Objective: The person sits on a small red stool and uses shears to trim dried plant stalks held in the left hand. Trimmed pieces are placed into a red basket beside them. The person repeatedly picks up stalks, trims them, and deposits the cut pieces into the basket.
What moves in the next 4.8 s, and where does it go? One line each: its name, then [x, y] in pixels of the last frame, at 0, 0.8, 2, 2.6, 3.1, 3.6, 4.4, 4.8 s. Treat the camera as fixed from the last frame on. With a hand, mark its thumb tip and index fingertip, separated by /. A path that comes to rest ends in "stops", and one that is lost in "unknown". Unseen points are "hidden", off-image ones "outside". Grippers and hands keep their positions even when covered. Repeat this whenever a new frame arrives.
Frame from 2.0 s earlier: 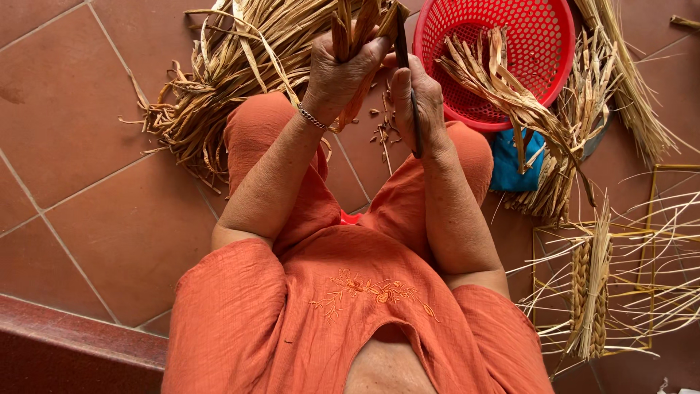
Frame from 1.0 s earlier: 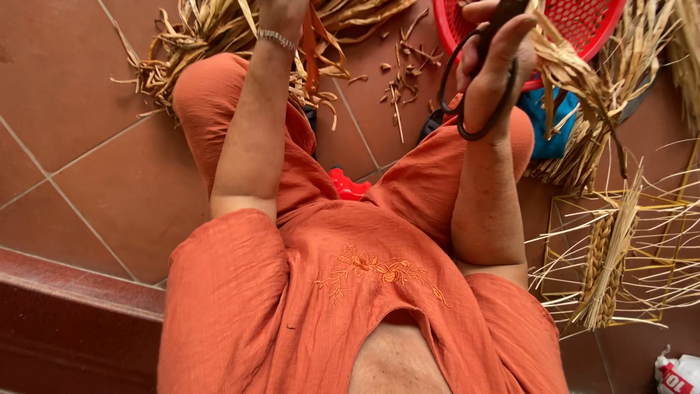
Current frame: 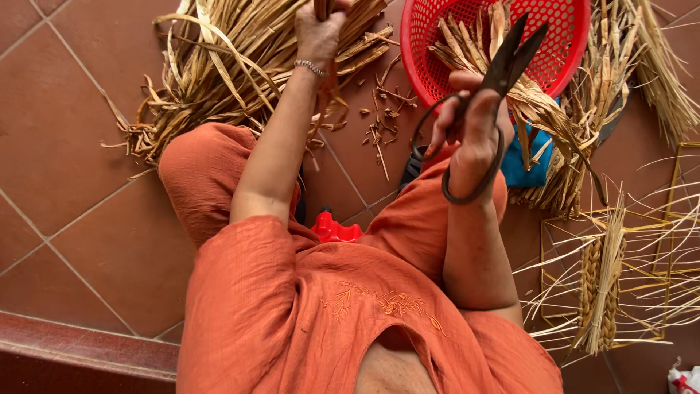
black metal shears: [485, 101] [418, 87] [382, 100] [405, 89] [433, 136] [433, 127] [475, 110] [505, 119]
bunch of dried stalks: [324, 27] [312, 67] [320, 70] [328, 90] hidden hidden hidden hidden
left hand: [342, 12]/[349, 4] [352, 69]/[362, 56] [352, 67]/[359, 66] [350, 84]/[358, 88] unknown
right hand: [490, 101]/[457, 85] [374, 97]/[392, 72] [375, 111]/[365, 83] [414, 94]/[385, 83] [405, 134]/[415, 111] [395, 151]/[432, 105] [470, 127]/[460, 94] [504, 141]/[485, 104]

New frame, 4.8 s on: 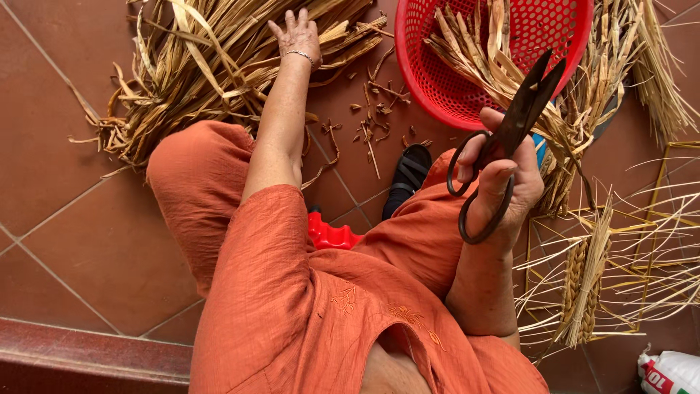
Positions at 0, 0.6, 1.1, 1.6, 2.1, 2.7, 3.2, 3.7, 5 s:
black metal shears: [506, 140] [483, 100] [445, 109] [386, 99] [387, 106] [385, 101] [458, 131] [516, 161] [451, 100]
bunch of dried stalks: hidden [329, 39] [351, 104] [313, 58] [317, 59] [318, 69] [281, 103] hidden [321, 88]
left hand: [314, 53]/[313, 24] [360, 41]/[367, 40] [381, 119]/[390, 109] [350, 52]/[359, 44] [351, 54]/[363, 46] [350, 75]/[356, 72] [306, 46]/[308, 52] unknown
right hand: [506, 169]/[485, 119] [448, 99]/[477, 67] [404, 107]/[433, 78] [383, 115]/[367, 81] [379, 122]/[369, 96] [382, 121]/[373, 79] [509, 133]/[438, 106] [569, 190]/[485, 148] [410, 87]/[434, 66]

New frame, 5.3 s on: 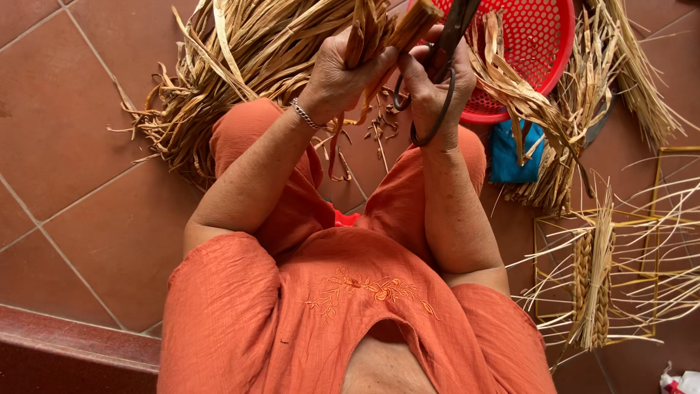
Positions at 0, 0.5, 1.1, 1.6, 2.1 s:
black metal shears: [441, 57] [397, 61] [385, 64] stops
bunch of dried stalks: [366, 46] [340, 30] [329, 28] [333, 31] [336, 33]
left hand: [391, 53]/[390, 41] [367, 23]/[372, 26] [355, 15]/[360, 27] [357, 17]/[364, 25] [363, 31]/[367, 38]
right hand: [405, 54]/[425, 35] [388, 61]/[378, 48] [381, 68]/[372, 43] [384, 68]/[376, 64] [384, 69]/[377, 61]

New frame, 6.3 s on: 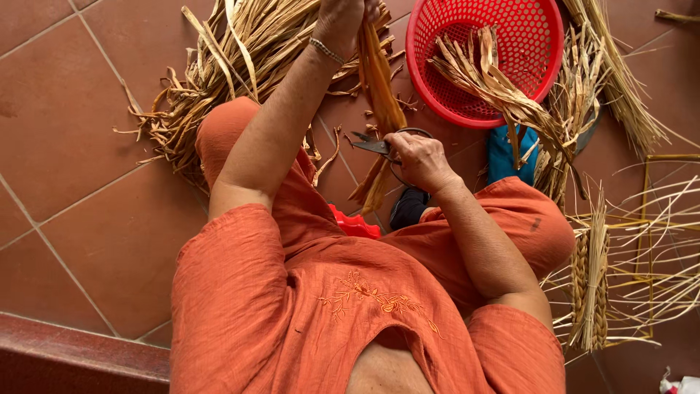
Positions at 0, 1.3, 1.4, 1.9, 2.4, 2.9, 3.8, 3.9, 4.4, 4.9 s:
black metal shears: [388, 149] [446, 100] [441, 97] [433, 96] [433, 96] [459, 87] [487, 91] [492, 98] [435, 95] [449, 90]
bunch of dried stalks: [372, 55] [385, 48] [389, 49] [389, 59] [392, 57] [394, 70] [355, 69] [339, 66] [319, 59] [314, 63]
left hand: outside [392, 55]/[403, 47] [392, 60]/[404, 47] [383, 55]/[389, 84] [387, 58]/[399, 47] [378, 77]/[398, 65] [357, 55]/[367, 75] [352, 62]/[363, 62] [328, 50]/[341, 45] [326, 63]/[336, 61]
right hand: [392, 154]/[387, 136] [450, 104]/[428, 86] [444, 101]/[423, 84] [426, 101]/[424, 86] [429, 106]/[423, 101] [457, 89]/[441, 75] [515, 88]/[463, 81] [528, 92]/[467, 84] [474, 91]/[407, 94] [486, 89]/[423, 85]

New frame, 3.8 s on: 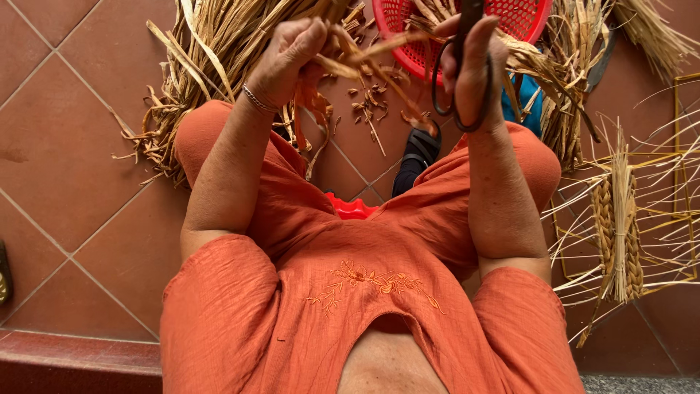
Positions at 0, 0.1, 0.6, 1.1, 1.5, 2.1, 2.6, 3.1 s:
black metal shears: [467, 38] [472, 44] [413, 54] [427, 46] [437, 54] [384, 73] [378, 68] [397, 62]
bunch of dried stalks: [323, 44] [305, 44] [281, 41] [278, 46] [276, 42] [278, 54] [299, 57] [260, 56]
left hand: [320, 28]/[338, 48] [317, 37]/[330, 34] [287, 29]/[301, 21] [291, 44]/[302, 39] [283, 29]/[293, 33] outside/[268, 25] [291, 8]/[299, 31] outside/[230, 36]
right hand: [495, 28]/[441, 33] [509, 29]/[446, 35] [452, 41]/[385, 60] [465, 37]/[400, 46] [467, 41]/[415, 55] [389, 71]/[369, 82] [386, 57]/[364, 83] [434, 50]/[372, 55]

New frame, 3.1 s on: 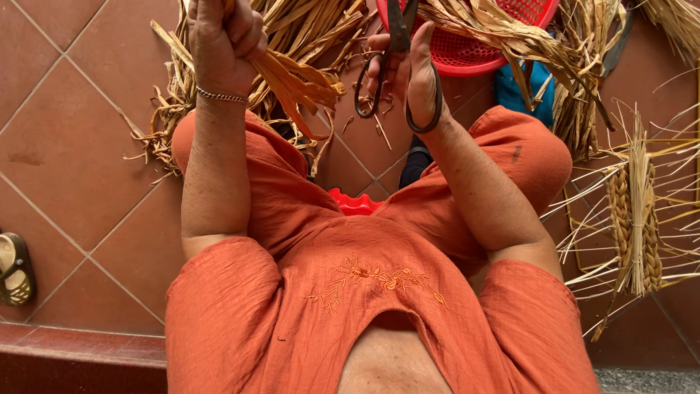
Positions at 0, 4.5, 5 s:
black metal shears: [398, 49] [421, 168] [417, 100]
bunch of dried stalks: [257, 49] outside outside
right hand: [436, 34]/[372, 43] [404, 181]/[430, 165] [400, 116]/[416, 81]

